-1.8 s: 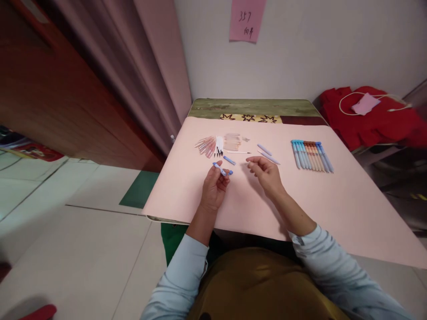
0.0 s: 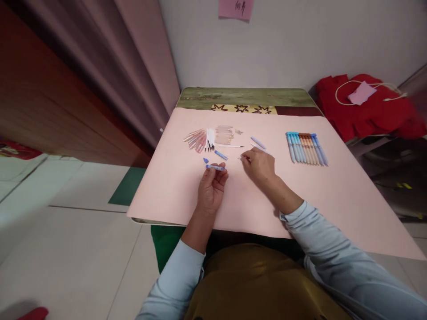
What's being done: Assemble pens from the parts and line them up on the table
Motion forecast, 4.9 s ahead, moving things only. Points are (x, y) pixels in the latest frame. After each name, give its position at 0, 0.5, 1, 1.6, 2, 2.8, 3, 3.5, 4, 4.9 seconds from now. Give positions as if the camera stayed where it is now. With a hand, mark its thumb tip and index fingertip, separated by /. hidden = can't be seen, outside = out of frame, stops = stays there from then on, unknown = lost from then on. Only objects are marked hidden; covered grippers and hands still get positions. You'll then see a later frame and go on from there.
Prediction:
blue upper pen barrel: (216, 167) (213, 167) (213, 171) (209, 170) (210, 168) (203, 168) (205, 167) (208, 168) (218, 161) (220, 159)
blue pen end cap: hidden hidden hidden hidden hidden (223, 170) (233, 170) (237, 173) stops
left hand: (214, 167)/(216, 165) (215, 167)/(216, 166) (217, 172)/(217, 171) (207, 168)/(209, 168) (209, 169)/(210, 166) (202, 168)/(203, 166) (204, 168)/(205, 165) (208, 168)/(209, 165) (218, 164)/(220, 160) (223, 159)/(223, 158)
right hand: (244, 158)/(242, 158) (231, 171)/(232, 174) (227, 174)/(232, 180) (239, 150)/(240, 152) (224, 158)/(224, 156) (224, 172)/(221, 168) (234, 171)/(234, 169) (260, 156)/(260, 155) (258, 145)/(258, 146) (249, 153)/(247, 155)

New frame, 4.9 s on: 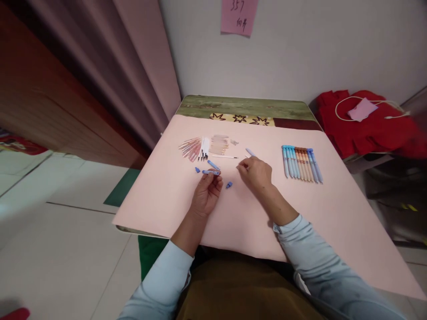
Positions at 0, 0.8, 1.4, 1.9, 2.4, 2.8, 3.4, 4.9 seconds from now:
blue upper pen barrel: (210, 172) (216, 175) (208, 173) (208, 171) (210, 172) (209, 173) (208, 176) (208, 189)
pale blue lower pen barrel: (256, 167) (256, 167) (256, 165) (255, 163) (232, 183) (235, 184) (227, 184) (232, 200)
left hand: (214, 172)/(213, 171) (220, 176)/(218, 174) (209, 174)/(211, 172) (207, 173)/(210, 171) (209, 171)/(212, 171) (212, 173)/(214, 173) (211, 176)/(214, 175) (214, 186)/(215, 187)
right hand: (242, 166)/(241, 167) (228, 178)/(229, 179) (247, 161)/(247, 164) (262, 168)/(262, 166) (238, 190)/(238, 188) (238, 187)/(237, 185) (231, 188)/(232, 186) (235, 208)/(240, 197)

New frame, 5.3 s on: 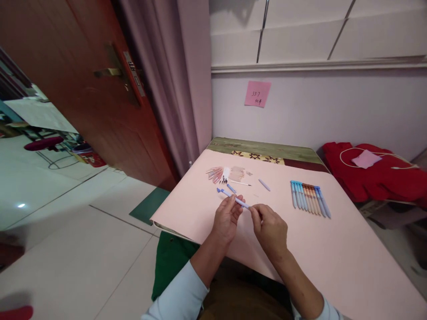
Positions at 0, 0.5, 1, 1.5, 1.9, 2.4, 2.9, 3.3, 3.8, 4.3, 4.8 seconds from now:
blue upper pen barrel: (232, 197) (231, 197) (230, 198) (226, 200) (227, 200) (226, 208) (236, 212) (245, 201) (226, 184) (224, 184) (228, 189)
blue pen end cap: (219, 190) (219, 190) (219, 190) (219, 190) (219, 190) (219, 190) (219, 190) (219, 190) (221, 175) (219, 176) (224, 183)
pale blue lower pen barrel: (246, 206) (246, 207) (243, 209) (240, 209) (238, 208) (237, 215) (244, 219) (250, 208) (230, 190) (227, 189) (229, 193)
left hand: (235, 196)/(237, 196) (232, 196)/(234, 196) (232, 196)/(232, 199) (231, 198)/(231, 202) (221, 194)/(222, 196) (218, 197)/(217, 201) (224, 197)/(224, 197) (220, 192)/(223, 190) (218, 171)/(223, 172) (215, 170)/(219, 173) (220, 172)/(221, 177)
right hand: (253, 208)/(253, 212) (246, 209)/(249, 212) (241, 209)/(244, 209) (238, 210)/(241, 207) (238, 211)/(240, 207) (240, 218)/(241, 216) (244, 220)/(246, 218) (248, 208)/(249, 212) (231, 193)/(230, 195) (227, 192)/(227, 196) (229, 197)/(230, 197)

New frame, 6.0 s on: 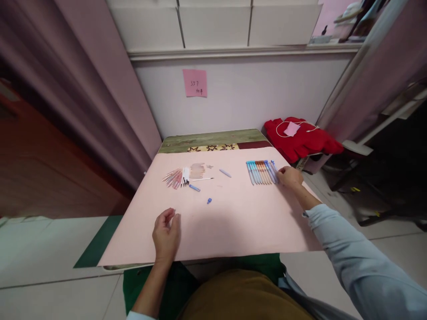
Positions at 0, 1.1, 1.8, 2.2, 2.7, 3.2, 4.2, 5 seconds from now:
pale blue lower pen barrel: (225, 172) (225, 172) (224, 173) (224, 173) (203, 175) (183, 190) (190, 194) (185, 194)
white ink refill: (202, 180) (202, 180) (202, 180) (202, 180) (202, 179) (202, 179) (224, 177) (220, 178)
left hand: (178, 215)/(172, 210) (122, 243)/(128, 246) (188, 190)/(190, 185) (185, 187)/(182, 182) (207, 174)/(207, 175) (183, 187)/(184, 188) (193, 193)/(191, 192) (190, 192)/(185, 193)
right hand: (278, 172)/(280, 175) (266, 170)/(265, 164) (212, 179)/(211, 179) (228, 173)/(231, 173) (208, 177)/(209, 178) (209, 180)/(210, 182) (230, 178)/(231, 179) (221, 186)/(221, 187)

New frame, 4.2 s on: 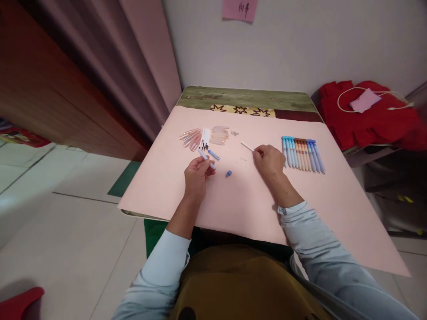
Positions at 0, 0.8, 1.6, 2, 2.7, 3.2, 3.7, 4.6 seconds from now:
pale blue lower pen barrel: (207, 161) (201, 159) (232, 163) stops
blue upper pen barrel: (213, 155) (213, 155) (216, 157) (211, 152) (219, 154) (207, 153) (205, 157) (203, 153)
white ink refill: (249, 148) (245, 149) (244, 148) (245, 149) (235, 135) (241, 147) stops
left hand: (211, 161)/(209, 159) (207, 158)/(201, 157) (216, 155)/(221, 151) (215, 154)/(217, 153) (222, 156)/(218, 153) (210, 155)/(206, 151) (206, 157)/(204, 157) (201, 151)/(204, 153)
right hand: (257, 152)/(256, 153) (244, 158)/(242, 160) (251, 149)/(248, 149) (254, 146)/(253, 146) (239, 136)/(239, 135) (245, 140)/(246, 141) (247, 149)/(242, 146) (247, 167)/(247, 166)

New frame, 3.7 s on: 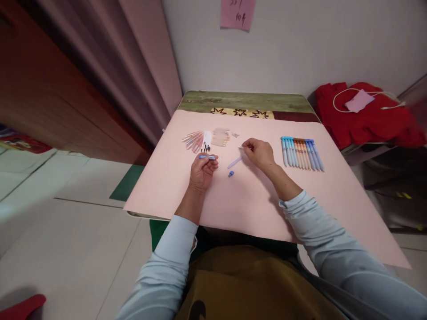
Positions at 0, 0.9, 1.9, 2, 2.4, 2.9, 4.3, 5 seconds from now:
right hand: (248, 149)/(244, 147) (249, 167)/(249, 165) (234, 149)/(239, 149) (236, 150)/(240, 150) (222, 159)/(224, 157) (220, 159)/(221, 159) (240, 153)/(239, 155) (219, 161)/(220, 161)

